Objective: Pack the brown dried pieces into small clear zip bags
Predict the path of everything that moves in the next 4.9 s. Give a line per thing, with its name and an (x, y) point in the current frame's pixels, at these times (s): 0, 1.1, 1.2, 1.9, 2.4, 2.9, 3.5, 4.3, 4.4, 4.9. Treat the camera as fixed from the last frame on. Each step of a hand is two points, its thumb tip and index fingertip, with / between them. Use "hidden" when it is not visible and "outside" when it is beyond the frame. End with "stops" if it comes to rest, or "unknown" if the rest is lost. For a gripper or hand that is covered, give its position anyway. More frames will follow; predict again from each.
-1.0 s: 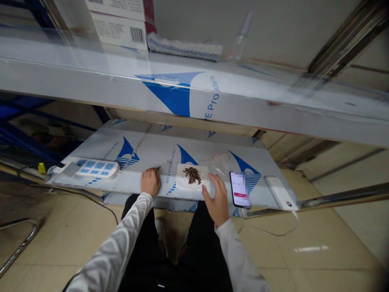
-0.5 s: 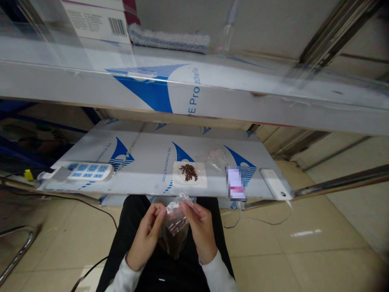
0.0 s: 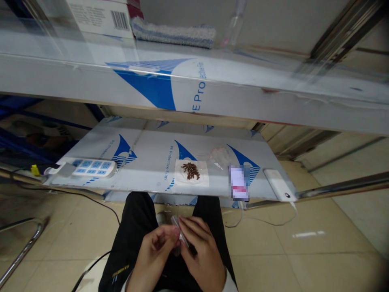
bunch of clear zip bags: (179, 235) (179, 243) (184, 244) hidden hidden hidden (180, 216) hidden hidden hidden
left hand: (180, 232)/(182, 235) (178, 238)/(172, 253) (179, 236)/(175, 249) (157, 235)/(159, 241) (134, 261)/(140, 250) (136, 258)/(140, 248) (168, 222)/(172, 220) unknown
right hand: (184, 241)/(177, 221) (188, 249)/(181, 225) (180, 270)/(183, 224) (194, 185)/(195, 173) (194, 173)/(192, 167) (189, 165)/(187, 166) (194, 194)/(177, 194) (222, 153)/(225, 147) (222, 151)/(225, 147) unknown

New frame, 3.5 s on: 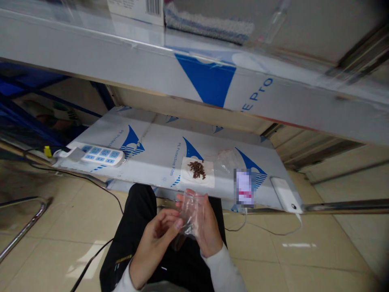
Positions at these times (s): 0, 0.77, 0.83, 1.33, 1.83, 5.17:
bunch of clear zip bags: (190, 214) hidden hidden hidden (180, 227) hidden
small clear zip bag: (227, 161) (228, 158) (229, 158) (231, 160) (235, 163) hidden
right hand: (207, 194)/(187, 192) (232, 155)/(235, 149) (232, 153)/(234, 149) unknown

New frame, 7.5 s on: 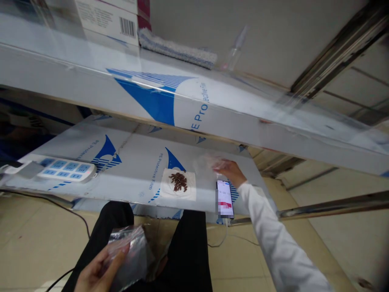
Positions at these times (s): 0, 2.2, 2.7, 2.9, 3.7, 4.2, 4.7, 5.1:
small clear zip bag: (210, 165) hidden (145, 280) (146, 275) (144, 276) (143, 264) (159, 256) (155, 250)

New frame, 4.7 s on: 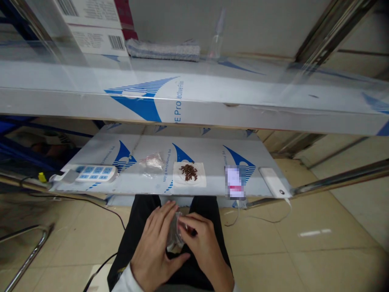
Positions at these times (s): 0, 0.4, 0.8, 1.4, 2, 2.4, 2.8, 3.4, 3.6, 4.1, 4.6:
small clear zip bag: (176, 230) (172, 227) (166, 219) (154, 223) (162, 208) (168, 197) (174, 192) (176, 195) (174, 198) (167, 200) (168, 197)
left hand: (180, 243)/(179, 214) (181, 229)/(180, 208) (175, 220)/(171, 213) (165, 221)/(160, 217) (171, 206)/(168, 204) (175, 196)/(173, 195) (182, 191)/(181, 187) (183, 194)/(181, 191) (182, 195)/(180, 191) (177, 197)/(172, 195) (178, 195)/(174, 193)
right hand: (180, 228)/(172, 222) (175, 223)/(168, 219) (184, 198)/(179, 198) (193, 172)/(190, 170) (192, 170)/(189, 171) (194, 168)/(191, 169) (172, 187)/(172, 186) (172, 191)/(170, 192) (173, 189)/(170, 189) (196, 168)/(192, 167) (195, 165)/(194, 164)

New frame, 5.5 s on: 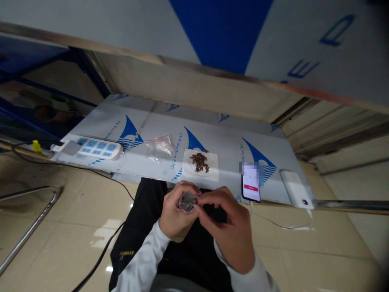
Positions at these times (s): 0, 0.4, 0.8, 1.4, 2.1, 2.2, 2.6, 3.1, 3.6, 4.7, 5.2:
small clear zip bag: (187, 203) (186, 201) (176, 195) (177, 194) (187, 201) (191, 199) (193, 199) (191, 205) (193, 208) (200, 212) (207, 213)
left hand: (201, 204)/(197, 197) (195, 197)/(195, 192) (188, 190)/(183, 188) (187, 190)/(182, 188) (200, 209)/(194, 194) (204, 217)/(195, 191) (190, 204)/(188, 203) (189, 207)/(188, 205) (190, 208)/(189, 206) (201, 212)/(201, 213) (212, 212)/(207, 217)
right hand: (201, 203)/(201, 201) (192, 191)/(188, 189) (206, 151)/(204, 149) (209, 157)/(207, 156) (184, 216)/(186, 217) (193, 214)/(194, 215) (203, 208)/(203, 192) (199, 212)/(197, 205) (203, 211)/(200, 207) (211, 213)/(211, 217) (220, 217)/(216, 219)

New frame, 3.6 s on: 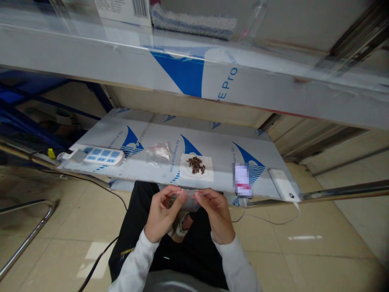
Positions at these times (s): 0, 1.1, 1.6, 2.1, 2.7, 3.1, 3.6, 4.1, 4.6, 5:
small clear zip bag: (190, 200) (195, 205) (203, 207) (223, 165) (220, 163) stops
small clear zip bag: hidden hidden hidden hidden hidden (163, 169) (186, 211) (188, 214) (191, 211) (177, 204)
left hand: (186, 193)/(185, 194) (195, 198)/(196, 201) (205, 200)/(202, 206) (174, 184)/(178, 188) (148, 192)/(146, 210) (153, 192)/(152, 191) (184, 203)/(185, 205) (197, 236)/(191, 193) (192, 215)/(195, 206) (188, 205)/(180, 201)
right hand: (196, 196)/(194, 194) (203, 199)/(204, 203) (212, 203)/(209, 206) (226, 158)/(229, 156) (161, 151)/(159, 147) (164, 162)/(166, 164) (191, 207)/(183, 204) (187, 218)/(187, 206) (190, 212)/(190, 218) (206, 168)/(204, 164)

